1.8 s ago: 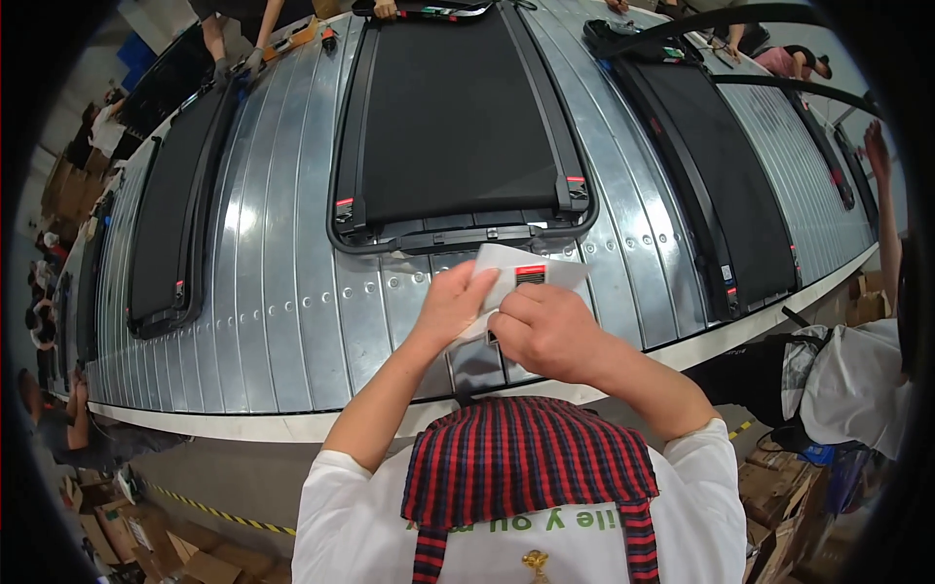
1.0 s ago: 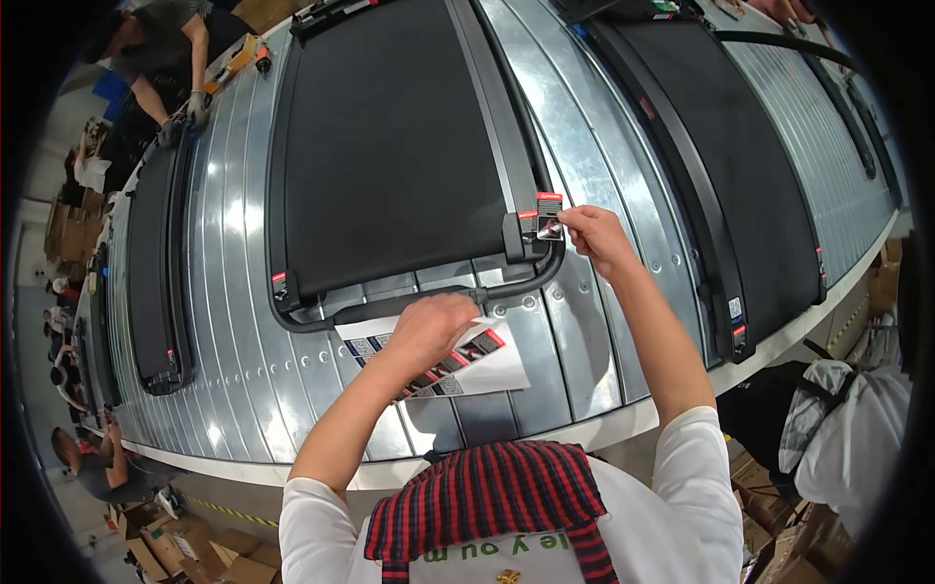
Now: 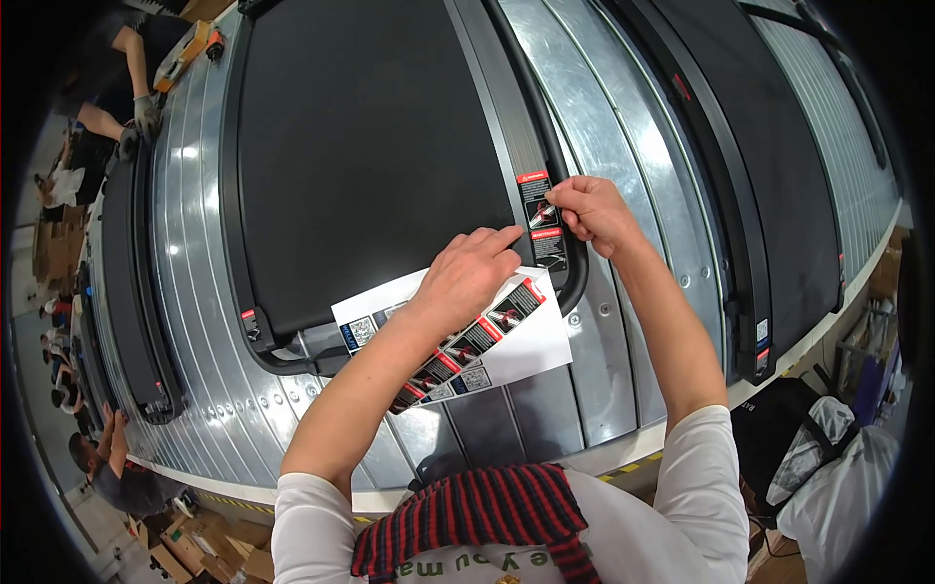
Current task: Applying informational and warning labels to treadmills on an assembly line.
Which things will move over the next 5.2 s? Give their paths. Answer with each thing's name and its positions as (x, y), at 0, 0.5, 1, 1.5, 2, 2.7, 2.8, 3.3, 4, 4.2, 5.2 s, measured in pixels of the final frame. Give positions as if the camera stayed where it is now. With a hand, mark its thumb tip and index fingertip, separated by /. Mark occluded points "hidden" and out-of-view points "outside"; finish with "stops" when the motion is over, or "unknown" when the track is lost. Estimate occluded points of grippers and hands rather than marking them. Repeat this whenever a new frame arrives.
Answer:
bunch of white label sheets: (456, 336) (454, 337) (450, 337) (444, 339) (438, 344) (308, 482) (298, 498) (246, 465) (215, 490) (220, 492) (227, 502)
red and black warning label: (538, 200) (540, 198) (538, 199) (533, 200) (544, 174) stops
left hand: (503, 273)/(506, 265) (504, 276)/(504, 270) (504, 274)/(504, 273) (501, 276)/(502, 276) (492, 277)/(491, 272) (270, 479)/(265, 431) (266, 498)/(265, 449) (221, 485)/(222, 455) (218, 504)/(212, 474) (213, 501)/(212, 473) (221, 505)/(223, 482)
right hand: (551, 194)/(555, 202) (553, 193)/(559, 202) (554, 195)/(558, 203) (555, 205)/(568, 192) (532, 162)/(570, 132) (326, 485)/(321, 454) (310, 501)/(301, 457) (339, 504)/(358, 498) (265, 544)/(265, 535) (260, 520)/(261, 512) (240, 513)/(237, 502)

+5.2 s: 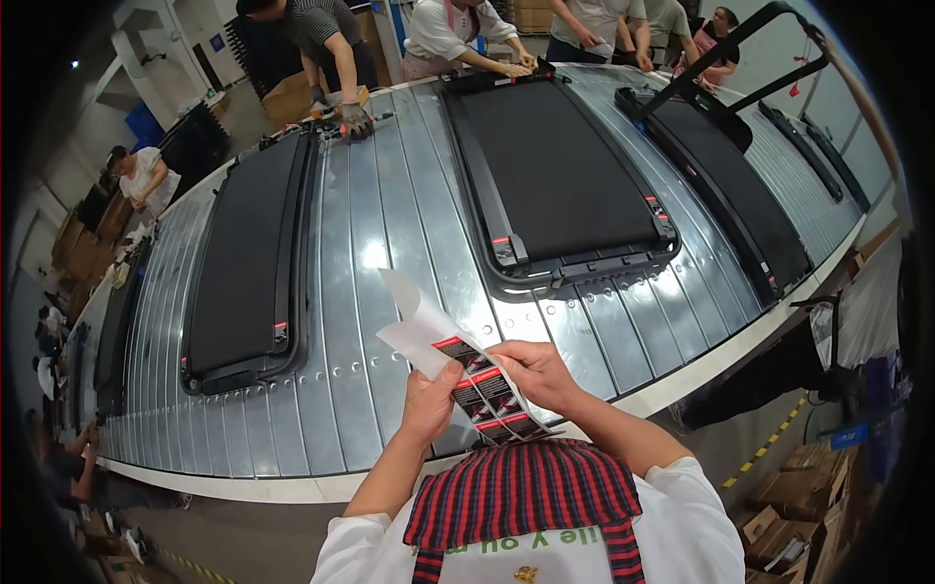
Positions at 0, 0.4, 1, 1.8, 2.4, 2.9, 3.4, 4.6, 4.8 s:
bunch of white label sheets: (460, 365) (476, 359) (493, 318) (517, 332) (480, 326) (477, 300) (476, 288) stops
blue and white QR code label: hidden hidden (491, 340) (531, 249) (545, 216) (508, 220) (501, 225) stops
left hand: (456, 362)/(459, 345) (469, 357)/(475, 339) (486, 323)/(490, 323) (525, 324)/(519, 325) (481, 311)/(479, 312) (492, 284)/(491, 286) (490, 271)/(489, 271) stops
right hand: (496, 359)/(483, 358) (514, 353)/(506, 355) (483, 384)/(485, 367) (533, 337)/(530, 331) (548, 219)/(552, 225) (510, 221)/(515, 224) (503, 228)/(510, 230) stops

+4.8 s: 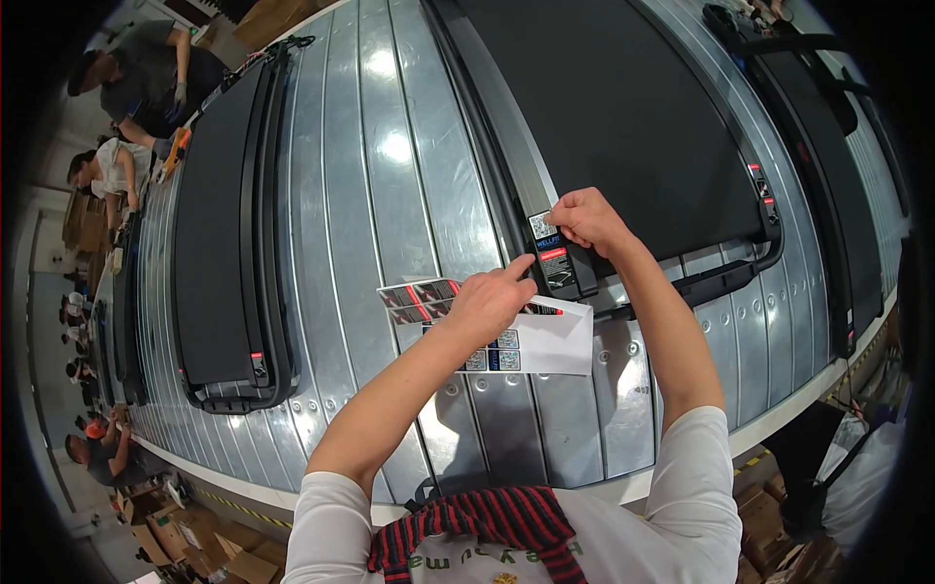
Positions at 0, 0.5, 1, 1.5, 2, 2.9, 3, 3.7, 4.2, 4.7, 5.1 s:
bunch of white label sheets: (494, 328) (493, 325) (461, 385) (333, 469) (246, 485) (203, 486) (197, 485) (198, 475) (200, 458) (191, 465) (185, 463)
left hand: (517, 304)/(518, 297) (524, 299)/(523, 296) (459, 367)/(467, 358) (313, 486)/(316, 469) (230, 504)/(231, 485) (200, 497)/(207, 478) (195, 497)/(203, 477) (192, 476)/(203, 463) (191, 460)/(200, 446) (187, 453)/(199, 438) (183, 448)/(194, 435)
right hand: (549, 218)/(557, 225) (550, 219)/(558, 228) (545, 259)/(539, 237) (424, 340)/(431, 325) (286, 487)/(290, 478) (221, 496)/(210, 481) (216, 494)/(205, 480) (203, 480)/(202, 471) (205, 459)/(208, 454) (195, 488)/(188, 483) (184, 487)/(180, 487)

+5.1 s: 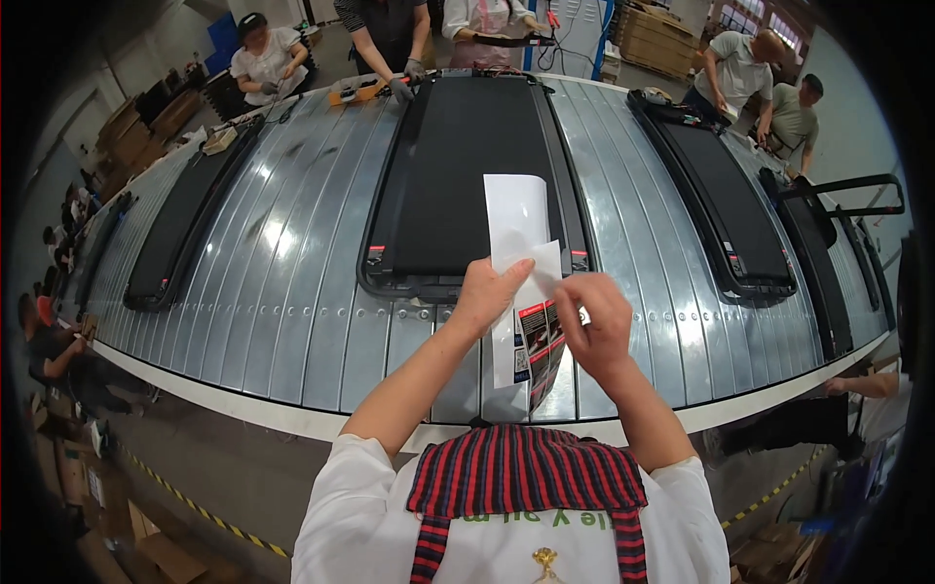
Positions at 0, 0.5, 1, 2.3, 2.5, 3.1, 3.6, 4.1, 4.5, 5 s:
bunch of white label sheets: (523, 285) (549, 300) (562, 292) (545, 293) (545, 296) (545, 297) (547, 293) (547, 292) (538, 273) (429, 231)
red and black warning label: hidden (540, 298) (557, 306) (574, 244) (575, 244) (575, 244) (578, 239) stops
left hand: (538, 264)/(537, 265) (558, 295)/(552, 282) (569, 301)/(565, 290) (552, 271)/(554, 269) (552, 272)/(554, 269) (552, 272)/(554, 269) (555, 269)/(560, 265) (559, 268)/(563, 265) (531, 256)/(540, 251) (407, 242)/(409, 243)
right hand: (561, 295)/(561, 289) (569, 293)/(568, 286) (574, 311)/(575, 304) (581, 246)/(583, 250) (581, 247)/(583, 252) (581, 246)/(583, 251) (580, 246)/(582, 251) (582, 247)/(583, 252) (574, 250)/(599, 229) (537, 235)/(543, 225)

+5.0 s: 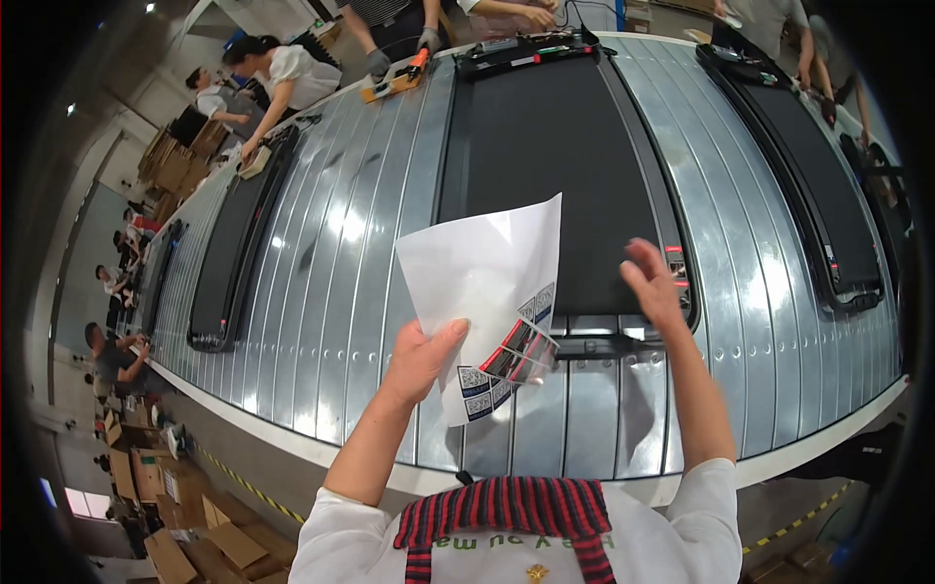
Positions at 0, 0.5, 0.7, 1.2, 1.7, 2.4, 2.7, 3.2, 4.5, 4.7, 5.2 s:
bunch of white label sheets: (489, 299) (373, 375) (311, 370) (309, 371) (296, 394) (297, 391) (330, 366) (327, 391) (401, 380) (404, 357) (418, 338)
blue and white QR code label: hidden hidden hidden hidden hidden hidden hidden (306, 410) (464, 280) stops
left hand: (463, 323)/(468, 313) (328, 386)/(342, 362) (298, 393)/(311, 372) (297, 377)/(311, 359) (288, 408)/(303, 388) (287, 403)/(301, 379) (329, 367)/(341, 358) (340, 398)/(347, 389) (413, 373)/(410, 372) (414, 347)/(413, 347) (425, 320)/(425, 320)
right hand: (624, 267)/(629, 248) (419, 415)/(417, 386) (364, 392)/(358, 350) (323, 392)/(328, 389) (319, 406)/(320, 388) (328, 390)/(328, 388) (316, 395)/(311, 391) (317, 409)/(311, 403) (473, 280)/(478, 286) (471, 272)/(475, 279) (472, 269)/(477, 274)

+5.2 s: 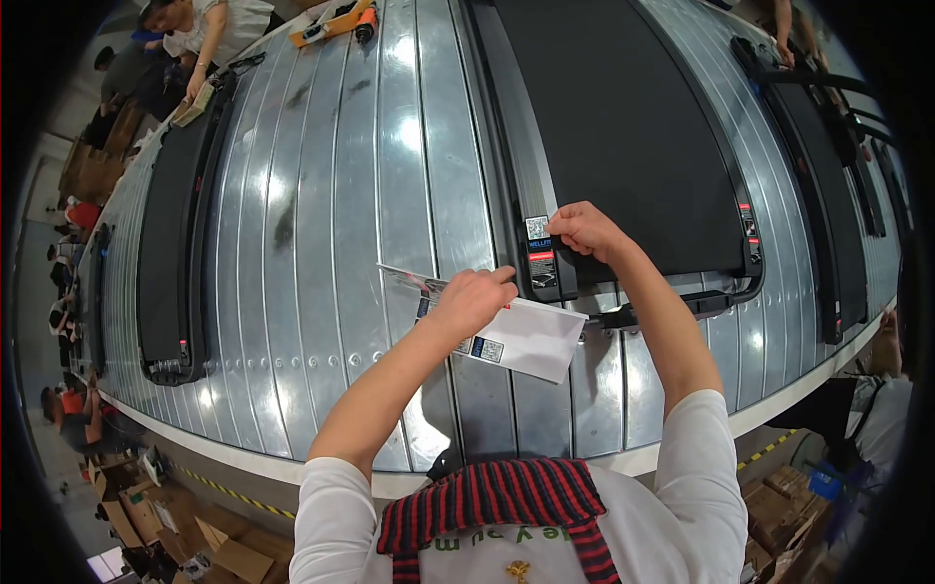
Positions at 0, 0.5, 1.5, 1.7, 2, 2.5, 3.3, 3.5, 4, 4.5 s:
bunch of white label sheets: (494, 324) (495, 317) (497, 317) (494, 314) (496, 315) (495, 315) (431, 398) (406, 422) (389, 425) (313, 414)
left hand: (500, 300)/(499, 299) (503, 294)/(503, 293) (517, 286)/(514, 285) (519, 284)/(516, 283) (516, 283)/(515, 281) (516, 284)/(516, 283) (437, 392)/(432, 386) (390, 425)/(389, 417) (367, 435)/(366, 421) (306, 432)/(309, 423)
right hand: (548, 228)/(555, 234) (548, 229)/(555, 235) (551, 231)/(555, 231) (552, 230)/(555, 234) (550, 227)/(552, 228) (552, 226)/(556, 229) (546, 226)/(553, 221) (550, 225)/(553, 217) (551, 227)/(561, 228) (545, 247)/(549, 246)

